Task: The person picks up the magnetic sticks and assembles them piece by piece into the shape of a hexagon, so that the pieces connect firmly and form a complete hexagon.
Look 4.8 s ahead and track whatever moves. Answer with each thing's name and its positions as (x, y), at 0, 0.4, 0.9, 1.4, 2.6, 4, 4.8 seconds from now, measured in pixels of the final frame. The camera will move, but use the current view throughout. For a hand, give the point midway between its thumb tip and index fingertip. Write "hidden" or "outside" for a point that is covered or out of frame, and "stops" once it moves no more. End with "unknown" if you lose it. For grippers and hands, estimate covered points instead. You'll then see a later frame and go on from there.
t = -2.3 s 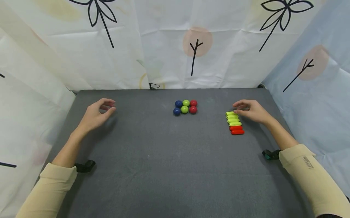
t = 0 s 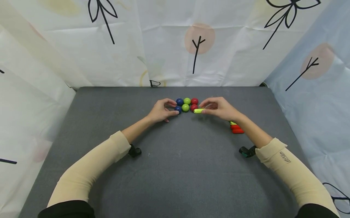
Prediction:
blue magnetic ball: (178, 109) (179, 110) (174, 112) (175, 118) (161, 121) hidden hidden
yellow magnetic stick: (200, 111) (198, 111) (193, 112) (185, 115) (172, 121) (167, 124) (167, 124)
left hand: (176, 109) (178, 109) (174, 111) (175, 117) (172, 120) (167, 122) (167, 123)
right hand: (201, 110) (199, 110) (194, 111) (186, 114) (192, 116) (209, 107) (178, 99)

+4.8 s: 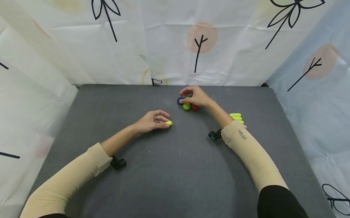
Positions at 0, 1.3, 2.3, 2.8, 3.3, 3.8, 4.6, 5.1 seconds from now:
blue magnetic ball: (180, 101) (180, 111) (173, 120) stops
yellow magnetic stick: (236, 114) (236, 114) (236, 114) (236, 114) (236, 114) (234, 115) (228, 110) (203, 114)
right hand: (179, 98) (179, 111) (176, 120) (195, 113) (231, 108) (236, 114) (229, 110) (203, 115)

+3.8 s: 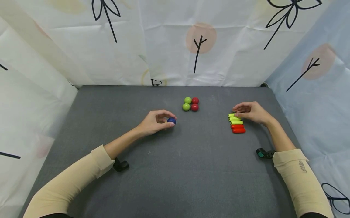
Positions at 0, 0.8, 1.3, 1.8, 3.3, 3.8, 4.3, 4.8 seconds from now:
yellow magnetic stick: (234, 115) (227, 110) (202, 114) (184, 120) (179, 119) stops
right hand: (235, 114) (229, 110) (203, 114) (184, 121) (190, 104) (186, 108) (186, 112) (186, 115)

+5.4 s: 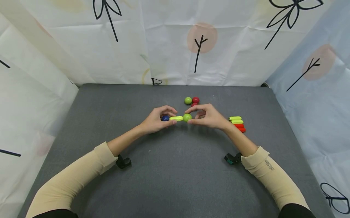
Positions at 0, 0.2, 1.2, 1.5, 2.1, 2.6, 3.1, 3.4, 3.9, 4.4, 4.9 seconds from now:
blue magnetic ball: hidden hidden (145, 140) (145, 139) (144, 139) (144, 140) (144, 140) (144, 140) (140, 135) (136, 131) (135, 131)
green magnetic ball: (188, 117) (185, 118) (182, 120) (181, 120) (181, 120) (182, 121) (182, 120) (182, 120) (180, 120) (175, 120) (174, 121)
yellow magnetic stick: (176, 118) (174, 119) (173, 122) (173, 121) (173, 121) (173, 122) (173, 121) (173, 121) (172, 122) (169, 122) (168, 123)
yellow magnetic stick: (236, 118) (236, 118) (236, 118) (236, 118) (234, 117) (232, 114) (210, 113) (196, 119) (192, 119) (186, 120) (185, 121)
left hand: (176, 118) (178, 118) (182, 121) stops
right hand: (187, 119) (186, 119) (213, 110) (231, 111) (235, 116) (233, 114) (210, 114) (196, 120) (190, 120) (193, 110) (191, 99)

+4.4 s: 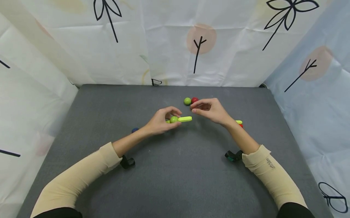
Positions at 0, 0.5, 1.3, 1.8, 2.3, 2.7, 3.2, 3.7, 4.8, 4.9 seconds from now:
blue magnetic ball: (135, 130) (134, 130) (134, 131) (133, 130) (133, 130) (133, 130) (130, 131) (129, 132) stops
green magnetic ball: (188, 101) (188, 101) (188, 101) (188, 99) (194, 114) (192, 118) (191, 119) stops
left hand: (180, 120) (180, 120) (181, 121) (181, 119) (180, 118) (181, 118) (186, 120) stops
right hand: (192, 110) (190, 99) (186, 100) (187, 100) (193, 114) (192, 118) (192, 120) (195, 120) (235, 119) (235, 119)

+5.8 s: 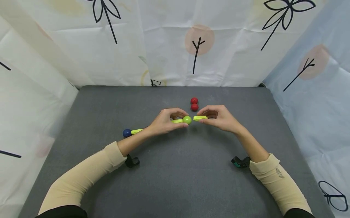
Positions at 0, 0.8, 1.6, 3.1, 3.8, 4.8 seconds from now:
blue magnetic ball: (127, 133) (124, 138) (123, 140) hidden hidden (123, 157)
blue magnetic ball: hidden (146, 129) (142, 130) (138, 132) (138, 133) (140, 140)
green magnetic ball: hidden hidden hidden (178, 119) hidden (159, 129)
green magnetic ball: (187, 121) (185, 120) (182, 120) (178, 119) stops
red magnetic ball: (195, 107) (195, 107) (195, 112) (199, 118) (199, 122) (198, 121)
yellow magnetic stick: (137, 131) (134, 135) hidden hidden (132, 137) (131, 147)
yellow magnetic stick: (177, 121) (178, 122) (177, 122) hidden hidden (168, 125)
yellow magnetic stick: (200, 118) (196, 123) (193, 122) (188, 119) (188, 122) (188, 122)
left hand: (187, 121) (187, 121) (189, 121) (188, 119) (187, 121) (145, 131)
right hand: (198, 119) (197, 116) (193, 113) (198, 120) (198, 123) (196, 122)

